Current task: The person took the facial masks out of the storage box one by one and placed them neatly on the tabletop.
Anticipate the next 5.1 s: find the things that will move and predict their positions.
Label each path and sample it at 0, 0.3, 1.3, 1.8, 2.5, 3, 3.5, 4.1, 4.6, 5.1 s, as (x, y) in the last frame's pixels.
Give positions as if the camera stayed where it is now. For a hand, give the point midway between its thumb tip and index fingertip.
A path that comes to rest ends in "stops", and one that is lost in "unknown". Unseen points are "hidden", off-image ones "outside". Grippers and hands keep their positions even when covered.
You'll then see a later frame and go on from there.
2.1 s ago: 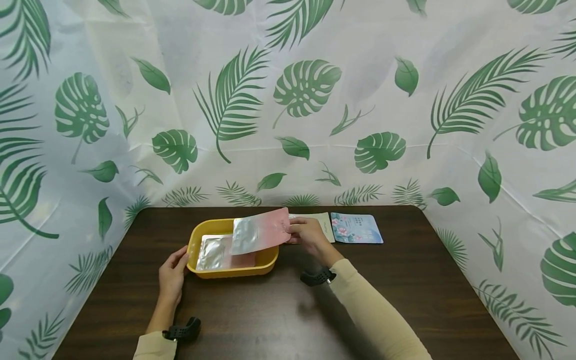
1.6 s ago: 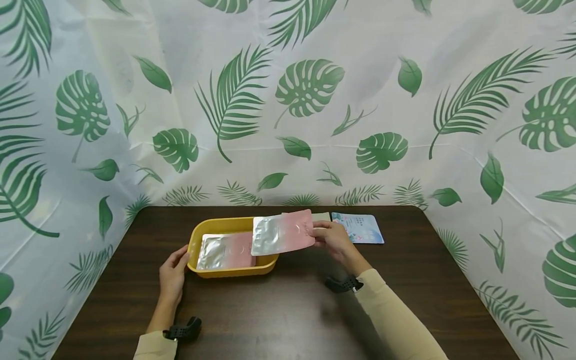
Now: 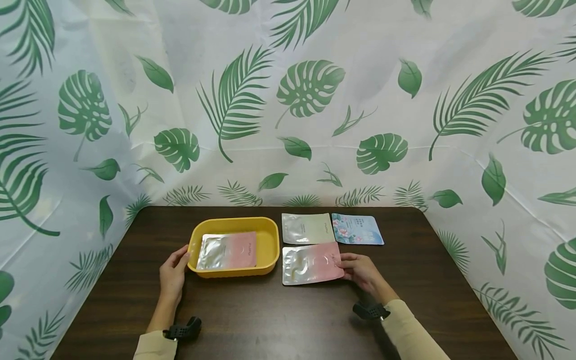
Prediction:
right hand: (344, 259) (346, 261) (345, 252) (334, 243) (311, 231) (290, 228) (272, 228) (259, 241) stops

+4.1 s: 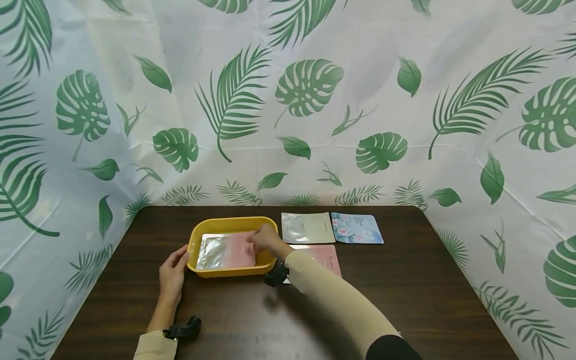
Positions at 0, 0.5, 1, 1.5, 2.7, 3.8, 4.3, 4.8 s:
pink and silver facial mask packet: (227, 251) (226, 251) (226, 249) (226, 248) (227, 246) (238, 238) (246, 236) (261, 235)
right hand: (258, 241) (262, 246) (260, 243) (258, 245) (258, 238) (271, 231) (279, 229) (296, 228)

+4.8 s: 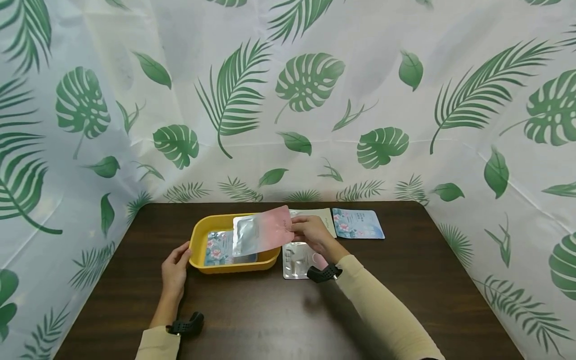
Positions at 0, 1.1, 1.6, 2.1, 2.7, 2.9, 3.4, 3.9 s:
pink and silver facial mask packet: (263, 232) (309, 229) (338, 235) (354, 245) (362, 253) (362, 255) (364, 257) (366, 260)
right hand: (297, 225) (348, 228) (376, 237) (389, 245) (395, 254) (396, 254) (399, 257) (404, 262)

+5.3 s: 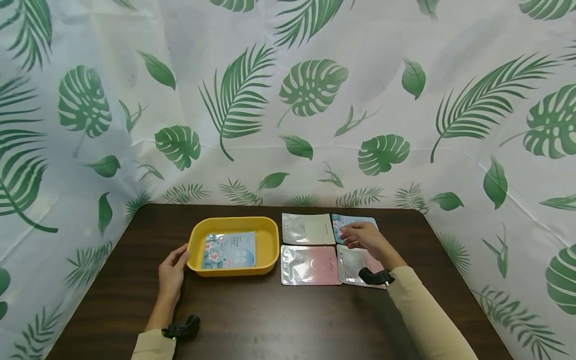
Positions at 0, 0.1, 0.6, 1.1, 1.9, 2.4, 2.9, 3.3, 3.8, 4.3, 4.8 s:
right hand: (350, 229) (346, 228) (331, 224) (311, 220) (277, 226) (264, 232) (260, 245) (261, 246) (258, 245) (254, 245) (252, 243)

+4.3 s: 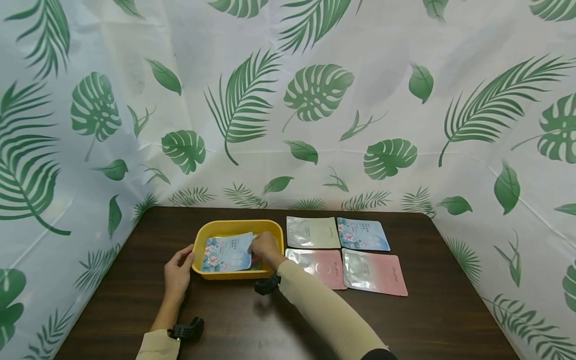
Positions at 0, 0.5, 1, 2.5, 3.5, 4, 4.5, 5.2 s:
blue floral facial mask packet: (227, 252) (226, 252) (230, 248) (260, 238) (302, 253) (316, 268) (320, 287) (316, 307)
right hand: (259, 248) (257, 246) (260, 240) (295, 235) (337, 249) (353, 262) (356, 281) (351, 299)

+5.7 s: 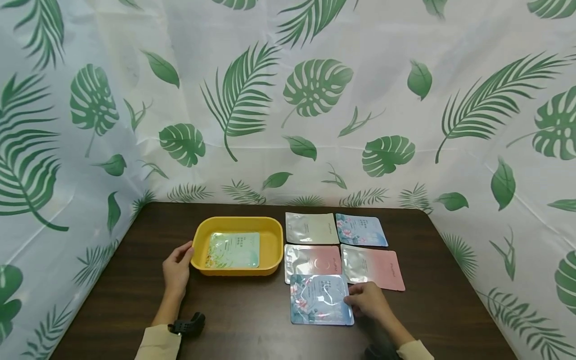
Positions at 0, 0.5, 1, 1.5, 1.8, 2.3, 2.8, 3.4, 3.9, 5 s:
right hand: (355, 298) (358, 286) (341, 249) (310, 226) (286, 224) (267, 228) (264, 244) (264, 249) (262, 248) (259, 238)

